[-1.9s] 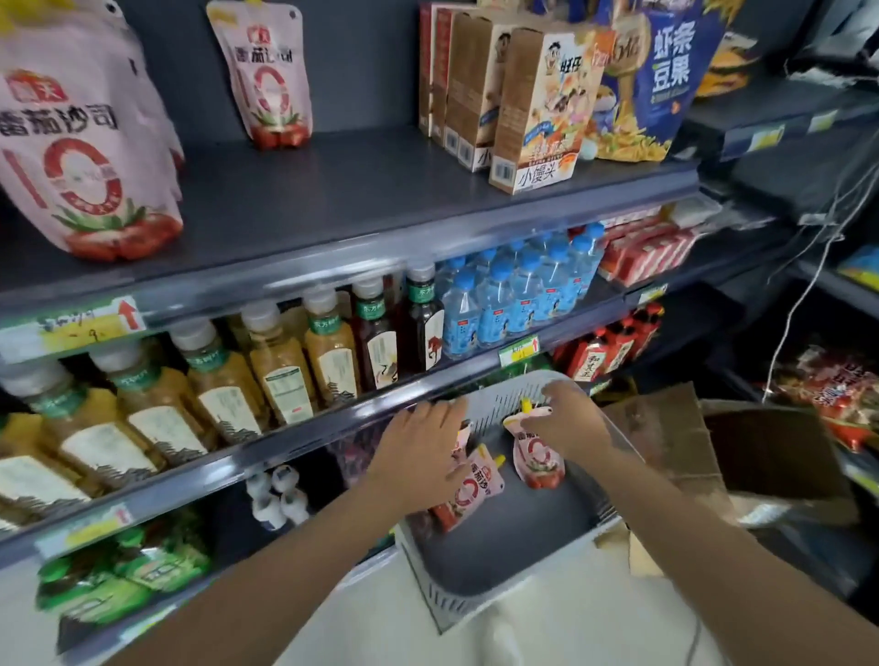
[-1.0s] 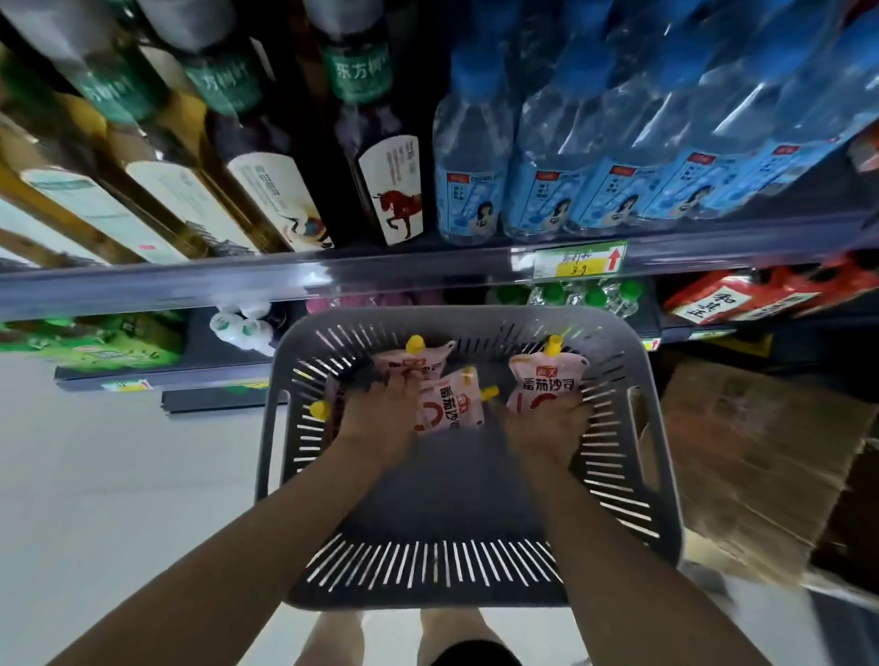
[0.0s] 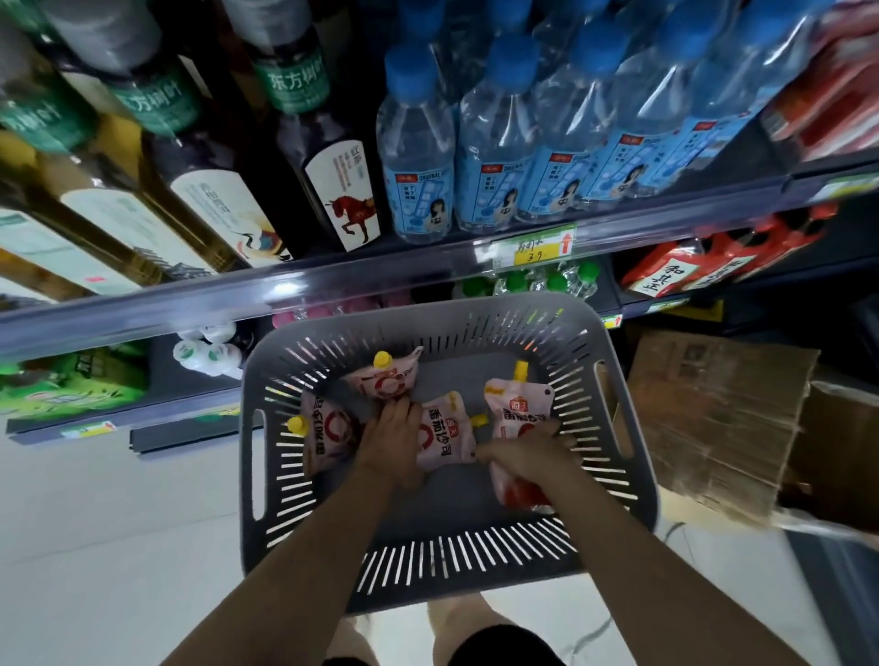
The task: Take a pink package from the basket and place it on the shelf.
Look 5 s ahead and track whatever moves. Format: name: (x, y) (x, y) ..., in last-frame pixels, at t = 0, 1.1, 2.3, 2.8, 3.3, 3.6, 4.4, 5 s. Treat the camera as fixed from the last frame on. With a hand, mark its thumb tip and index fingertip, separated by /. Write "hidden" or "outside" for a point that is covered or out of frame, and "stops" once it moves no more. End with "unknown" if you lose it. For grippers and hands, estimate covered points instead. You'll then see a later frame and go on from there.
pink ketchup pouch with yellow cap: (437, 433) outside hidden outside outside outside hidden hidden
left hand: (432, 469)/(422, 403) outside unknown
right hand: (472, 450)/(562, 418) (266, 468)/(702, 224) unknown

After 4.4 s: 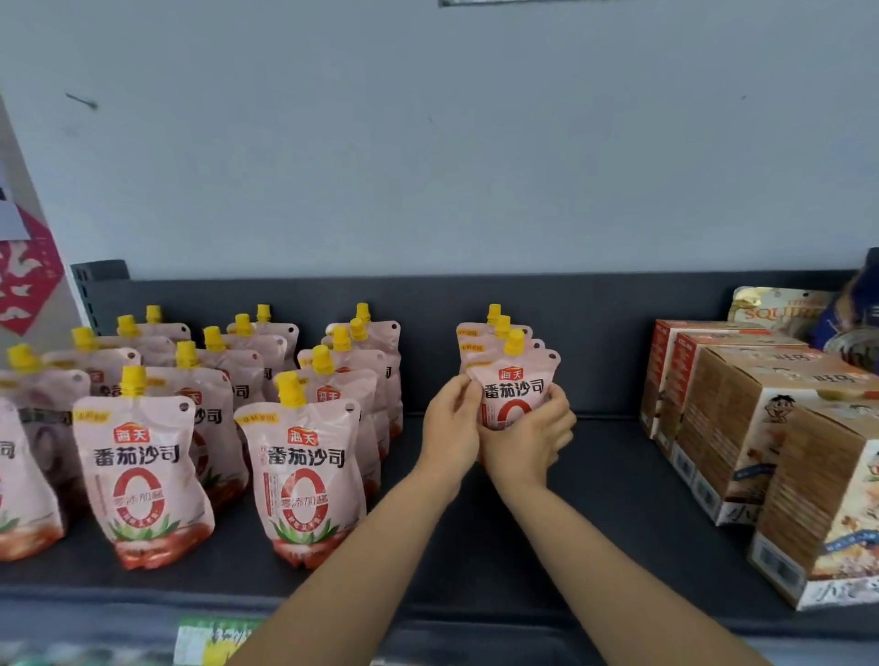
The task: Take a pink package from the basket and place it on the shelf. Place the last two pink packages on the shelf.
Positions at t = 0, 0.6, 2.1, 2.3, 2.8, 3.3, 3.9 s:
pink ketchup pouch with yellow cap: (514, 398) (500, 409) (501, 406) (506, 409) (507, 410) (502, 407) (490, 410)
left hand: (475, 380)/(494, 381) (458, 377)/(470, 390) (464, 344)/(470, 364) (474, 347)/(478, 366) (472, 450)/(486, 440) (474, 457)/(477, 433) (536, 479)/(478, 437)
right hand: (469, 412)/(547, 386) (469, 447)/(528, 391) (535, 459)/(543, 447) (539, 461)/(545, 451) (535, 471)/(542, 445) (487, 471)/(522, 410) (580, 504)/(631, 417)

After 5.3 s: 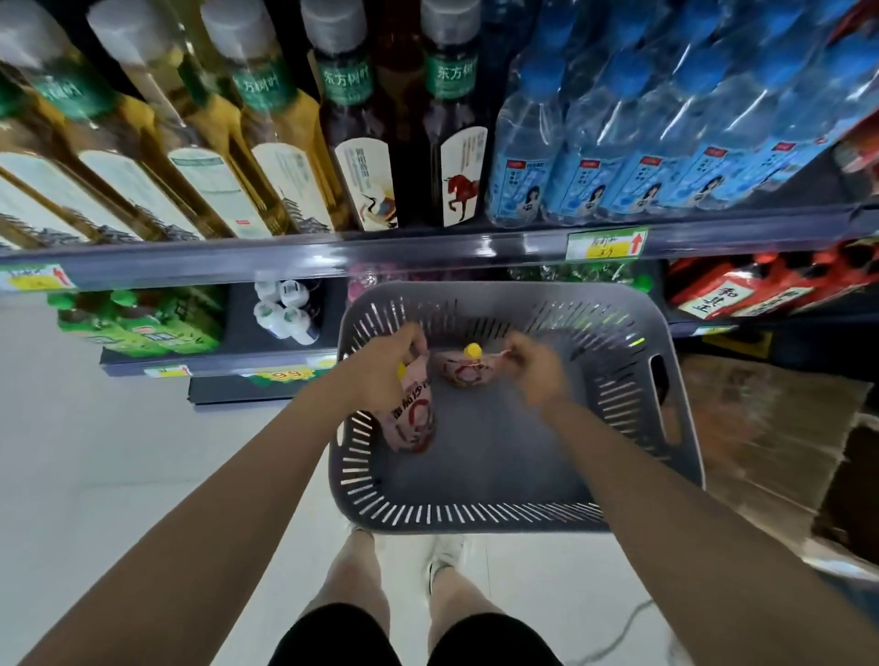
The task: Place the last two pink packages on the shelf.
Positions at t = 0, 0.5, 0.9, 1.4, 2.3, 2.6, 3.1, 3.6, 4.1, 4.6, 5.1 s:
pink ketchup pouch with yellow cap: (471, 368) (556, 393) (533, 391) (534, 401) (597, 344) (650, 163) hidden hidden hidden outside outside
pink ketchup pouch with yellow cap: (409, 405) (430, 407) (435, 392) (450, 377) (462, 375) (394, 226) hidden hidden outside hidden hidden
left hand: (393, 386)/(420, 357) (427, 383)/(452, 365) (432, 369)/(437, 329) (467, 393)/(442, 328) (490, 395)/(455, 353) (455, 277)/(409, 171) unknown
right hand: (501, 364)/(501, 365) (550, 360)/(553, 358) (526, 433)/(543, 360) (507, 419)/(549, 359) (550, 370)/(629, 264) (555, 227)/outside unknown

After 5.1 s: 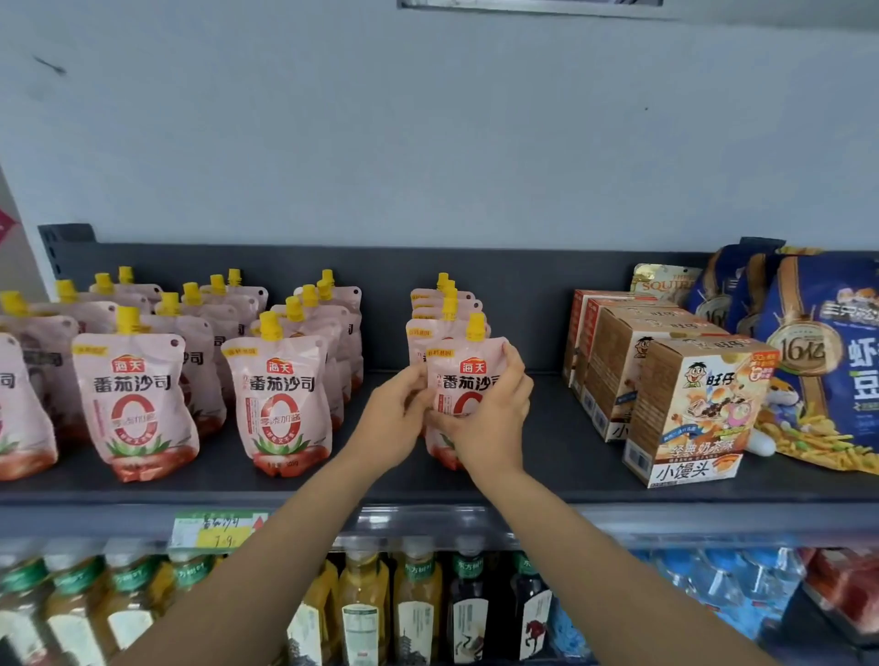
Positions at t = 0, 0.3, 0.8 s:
pink ketchup pouch with yellow cap: (466, 398) (454, 396) (447, 400)
left hand: (430, 389)/(451, 369) (417, 384)/(436, 367) (409, 389)/(425, 376)
right hand: (422, 410)/(499, 342) (414, 405)/(492, 341) (423, 432)/(490, 347)

